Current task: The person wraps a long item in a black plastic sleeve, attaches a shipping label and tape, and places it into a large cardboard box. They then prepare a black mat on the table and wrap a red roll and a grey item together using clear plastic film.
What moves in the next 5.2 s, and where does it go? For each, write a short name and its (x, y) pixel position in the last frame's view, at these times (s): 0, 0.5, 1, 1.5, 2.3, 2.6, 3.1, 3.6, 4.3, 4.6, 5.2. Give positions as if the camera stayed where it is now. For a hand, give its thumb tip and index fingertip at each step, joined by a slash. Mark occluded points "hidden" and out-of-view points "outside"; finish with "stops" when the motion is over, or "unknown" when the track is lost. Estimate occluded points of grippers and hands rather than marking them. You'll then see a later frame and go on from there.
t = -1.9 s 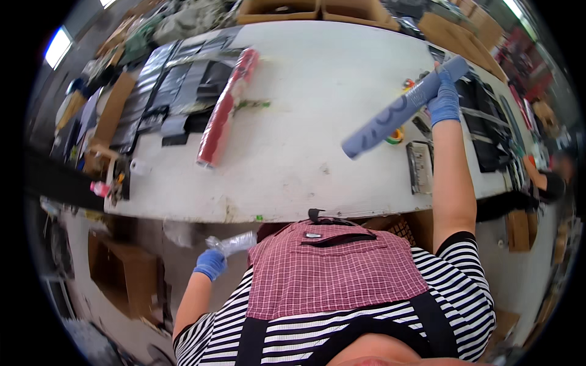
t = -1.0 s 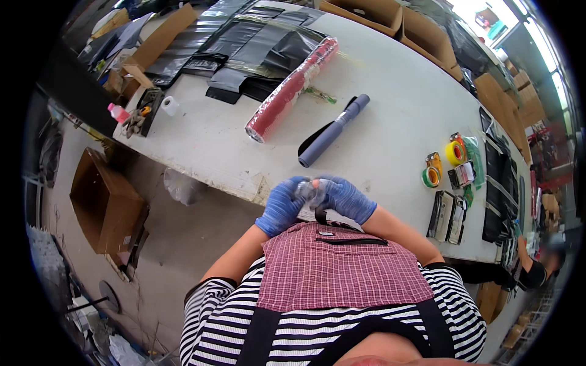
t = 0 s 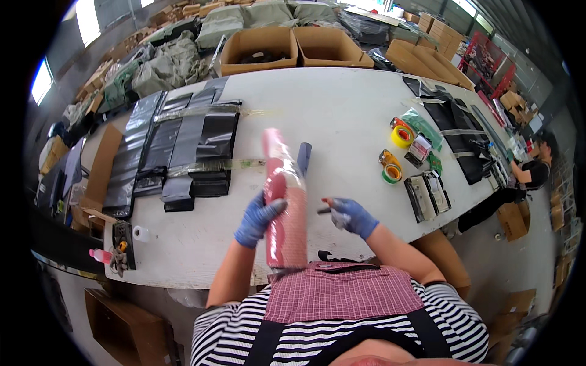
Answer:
grey patterned mat with black backing: (303, 163) (303, 163) (303, 163) (303, 163) (303, 163) (303, 163) (303, 163) (303, 163) (284, 282) (296, 243) (323, 228)
red roll wrapped in clear film: (285, 201) (368, 120) (434, 191) (461, 225) (442, 225) (438, 211) (443, 187) (415, 156) (306, 215) stops
crumpled clear plastic wrap: (340, 220) (403, 175) (476, 206) (502, 207) (466, 206) (465, 182) (428, 208) (401, 225) (350, 225) (351, 224) (368, 239)
strip of clear tape: (298, 174) (298, 174) (298, 174) (298, 174) (298, 174) (298, 174) (298, 174) (298, 174) (284, 277) (297, 234) (320, 219)
left hand: (287, 200)/(288, 184) (368, 214)/(361, 172) (444, 213)/(426, 150) (483, 213)/(505, 169) (442, 206)/(445, 176) (439, 210)/(443, 148) (472, 143)/(469, 82) (369, 156)/(359, 128) (266, 321)/(262, 297) (283, 302)/(278, 272) (299, 287)/(300, 260)
right hand: (335, 199)/(329, 202) (391, 153)/(381, 120) (456, 212)/(485, 150) (485, 208)/(502, 162) (442, 203)/(455, 172) (443, 191)/(456, 158) (382, 242)/(388, 198) (388, 209)/(388, 186) (332, 211)/(328, 201) (333, 196)/(332, 182) (355, 205)/(349, 206)

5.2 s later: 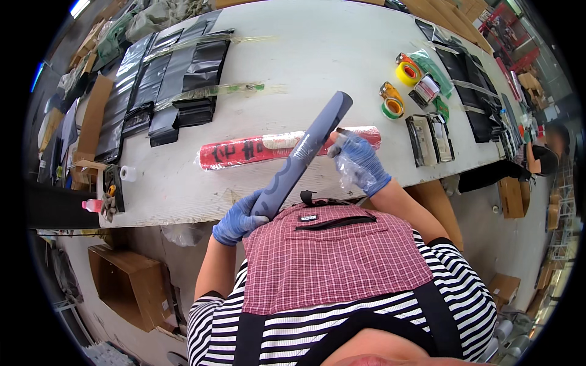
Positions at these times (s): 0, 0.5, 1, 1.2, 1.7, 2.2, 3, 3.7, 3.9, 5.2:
grey patterned mat with black backing: (302, 157) (314, 156) (313, 138) (314, 137) (309, 146) (277, 79) (329, 115) stops
crumpled clear plastic wrap: (350, 172) (340, 184) (337, 180) (339, 177) (333, 139) (445, 126) (382, 71) (332, 132) (371, 146) hidden
strip of clear tape: (302, 148) (307, 161) (309, 141) (312, 141) (298, 134) (332, 77) hidden hidden hidden hidden
left hand: (268, 222)/(274, 192) (290, 226)/(288, 188) (295, 195)/(283, 160) (293, 194)/(280, 160) (271, 177)/(273, 149) (233, 133)/(232, 102) (340, 136)/(350, 115) (320, 105)/(340, 113) (365, 153)/(371, 141) (393, 201)/(396, 197)
right hand: (336, 130)/(330, 132) (316, 139)/(309, 143) (315, 145)/(316, 153) (318, 149)/(315, 155) (318, 100)/(312, 110) (414, 95)/(413, 92) (374, 4)/outside (353, 123)/(339, 117) (379, 147)/(340, 136) (436, 253)/(433, 254)

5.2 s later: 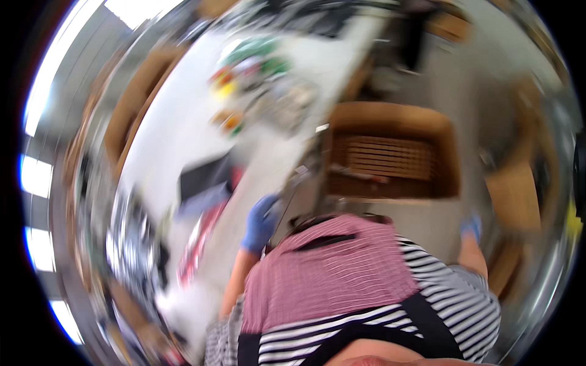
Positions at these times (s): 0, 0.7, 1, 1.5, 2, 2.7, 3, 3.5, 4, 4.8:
grey patterned mat with black backing: (205, 186) (205, 186) (205, 187) (181, 206) (198, 205) (183, 192) stops
red roll wrapped in clear film: (209, 224) (215, 221) (239, 244) (245, 245) (245, 245) (245, 245) (245, 245) (213, 219) (222, 218) (222, 218)
left hand: (277, 205)/(278, 197) (218, 235)/(201, 215) (238, 245)/(230, 234) (204, 235)/(193, 222) (212, 232)/(202, 221) (221, 239)/(216, 229) (229, 275)/(215, 253) (194, 247)/(183, 228) (208, 236)/(201, 221) (209, 237)/(199, 221)
right hand: (396, 175)/(397, 176) (259, 163)/(257, 152) (216, 192)/(215, 182) (211, 206)/(208, 206) (208, 189)/(200, 182) (230, 216)/(224, 214) (256, 230)/(237, 217) (233, 194)/(211, 185) (241, 195)/(222, 186) (228, 216)/(212, 202)

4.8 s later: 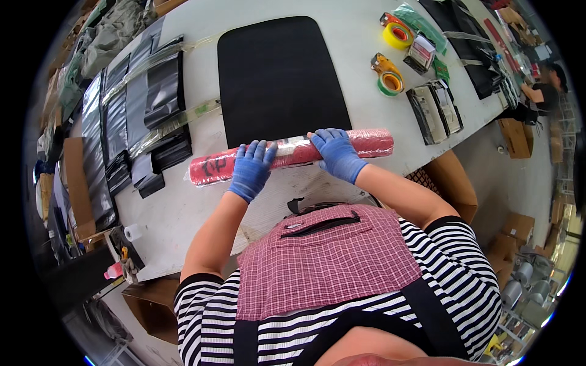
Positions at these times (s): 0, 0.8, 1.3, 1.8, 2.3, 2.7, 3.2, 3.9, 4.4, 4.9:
grey patterned mat with black backing: (282, 87) (266, 113) (261, 119) (263, 118) (256, 110) (254, 104) (291, 155) (285, 136) (295, 152) (297, 155)
red roll wrapped in clear film: (292, 152) (296, 166) (294, 159) (292, 157) (281, 141) (271, 130) (305, 186) (289, 144) (298, 160) (298, 161)
left hand: (267, 166)/(272, 142) (277, 187)/(271, 159) (289, 175)/(283, 146) (290, 171)/(275, 150) (275, 162)/(256, 137) (264, 146)/(248, 119) (293, 201)/(287, 178) (271, 160)/(260, 132) (287, 175)/(270, 144) (278, 173)/(260, 153)
right hand: (318, 162)/(311, 135) (317, 168)/(306, 153) (300, 122)/(287, 98) (315, 149)/(296, 126) (310, 127)/(290, 123) (301, 121)/(272, 101) (341, 179)/(317, 157) (327, 145)/(303, 116) (335, 162)/(315, 135) (332, 169)/(313, 136)

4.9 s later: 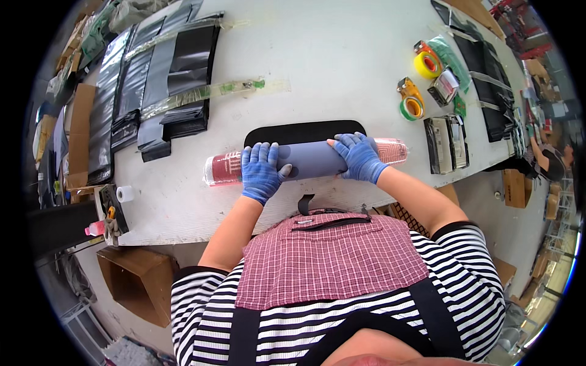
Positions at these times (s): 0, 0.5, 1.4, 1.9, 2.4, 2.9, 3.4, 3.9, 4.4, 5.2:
grey patterned mat with black backing: (308, 154) (306, 141) (331, 105) hidden hidden hidden hidden hidden hidden hidden
red roll wrapped in clear film: (307, 160) (306, 148) (331, 105) hidden hidden hidden hidden hidden hidden hidden
clear plastic bag: hidden hidden hidden (326, 156) (326, 156) (326, 156) (326, 156) (325, 156) (319, 168) (313, 170)
left hand: (288, 166)/(275, 143) (286, 176)/(270, 154) (317, 257)/(313, 253) (341, 245)/(338, 242) (343, 244)/(341, 242) (341, 245)/(339, 242) (339, 246)/(337, 244) (338, 244)/(336, 241) stops
right hand: (340, 175)/(330, 139) (339, 165)/(341, 134) (350, 204)/(350, 200) (334, 163)/(332, 156) (315, 157)/(316, 148) (353, 125)/(363, 118) (345, 116)/(345, 119) (342, 120)/(344, 121) (330, 122)/(332, 121) (339, 118)/(343, 109)

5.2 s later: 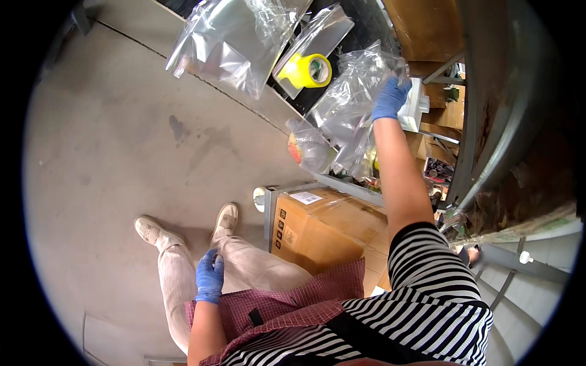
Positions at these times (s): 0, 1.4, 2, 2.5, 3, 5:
clear plastic bag: (364, 90) (357, 97) (362, 96) (355, 92) (346, 43) hidden
right hand: (396, 79)/(402, 78) (393, 98)/(382, 107) (376, 99)/(369, 99) (399, 76)/(399, 76) (328, 2)/(320, 0) (556, 150)/(553, 141)

